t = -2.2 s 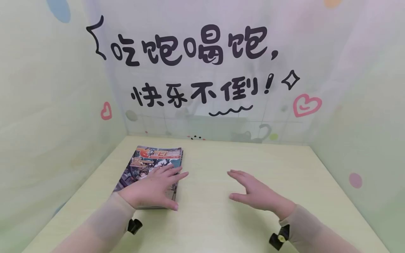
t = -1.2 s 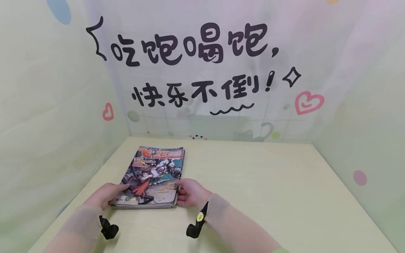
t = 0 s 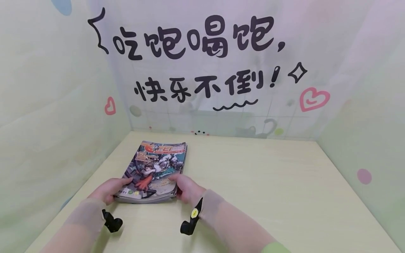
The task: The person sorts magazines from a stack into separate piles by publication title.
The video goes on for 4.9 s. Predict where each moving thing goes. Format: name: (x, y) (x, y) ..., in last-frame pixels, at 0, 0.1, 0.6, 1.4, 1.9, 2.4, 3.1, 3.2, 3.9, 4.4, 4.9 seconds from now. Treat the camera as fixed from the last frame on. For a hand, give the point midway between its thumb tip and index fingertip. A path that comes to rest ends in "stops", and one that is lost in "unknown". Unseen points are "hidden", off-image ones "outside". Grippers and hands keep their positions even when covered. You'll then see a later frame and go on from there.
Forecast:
stack of magazines: (154, 171) (154, 172) (154, 172) (155, 171) (158, 172) (181, 168) (208, 164) (211, 164) (227, 162) stops
comic magazine with orange title: (154, 169) (154, 169) (155, 169) (156, 168) (158, 168) (181, 165) (207, 161) (211, 161) (226, 159) stops
left hand: (126, 182) (126, 182) (125, 180) (123, 171) (128, 172) (150, 168) (178, 164) (182, 163) (197, 161) (199, 163) (201, 165)
right hand: (162, 179) (160, 179) (162, 175) (172, 174) (176, 174) (197, 170) (223, 167) (226, 166) (242, 166) (244, 169) (244, 170)

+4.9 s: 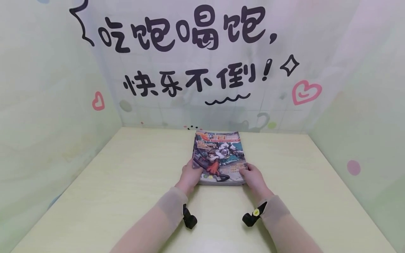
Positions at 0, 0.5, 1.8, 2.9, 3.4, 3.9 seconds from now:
comic magazine with orange title: (219, 155) (219, 157) (221, 155) (220, 154) (242, 151) (268, 151)
left hand: (193, 161) (189, 164) (189, 160) (187, 162) (211, 159) (238, 158)
right hand: (236, 166) (238, 165) (235, 164) (240, 165) (263, 162) (289, 164)

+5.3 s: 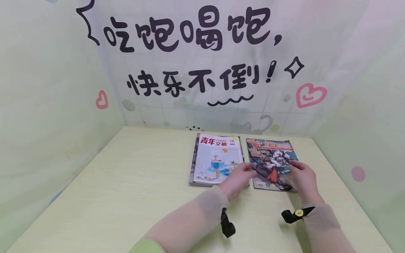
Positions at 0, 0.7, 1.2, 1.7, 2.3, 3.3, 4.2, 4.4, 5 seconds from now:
white magazine with popsicle cover: (218, 158) (218, 158) (219, 158) (220, 158) (220, 158) (219, 157) (209, 151) (197, 152) (168, 150)
left hand: (247, 167) (198, 158) (190, 165) (193, 162) (194, 163) (193, 163) (180, 159) (169, 159) (140, 158)
right hand: (283, 163) (236, 163) (233, 167) (233, 167) (234, 166) (237, 164) (226, 161) (213, 159) (183, 154)

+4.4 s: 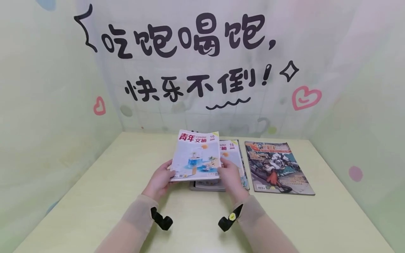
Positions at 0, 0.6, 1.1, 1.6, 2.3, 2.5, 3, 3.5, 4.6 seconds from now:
white magazine with popsicle cover: (197, 155) (167, 154) (162, 157) stops
left hand: (168, 164) (139, 163) (134, 166) (135, 167) (181, 163) (189, 165) (194, 171) (193, 173) (195, 170)
right hand: (213, 163) (183, 158) (176, 165) (171, 172) (209, 162) (220, 162) (231, 169) (232, 172) unknown

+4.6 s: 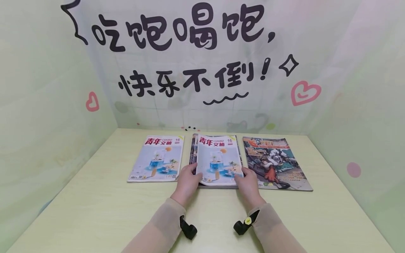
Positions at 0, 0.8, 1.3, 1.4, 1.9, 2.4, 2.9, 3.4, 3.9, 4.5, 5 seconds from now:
white magazine with popsicle cover: (219, 159) (217, 157) (216, 157) (216, 157) (216, 160) (217, 160) (212, 155) (183, 156) (160, 158) (157, 161) (156, 161)
left hand: (192, 167) (189, 168) (189, 167) (189, 168) (188, 167) (187, 169) (182, 167) (153, 168) (129, 170) (125, 173) (124, 173)

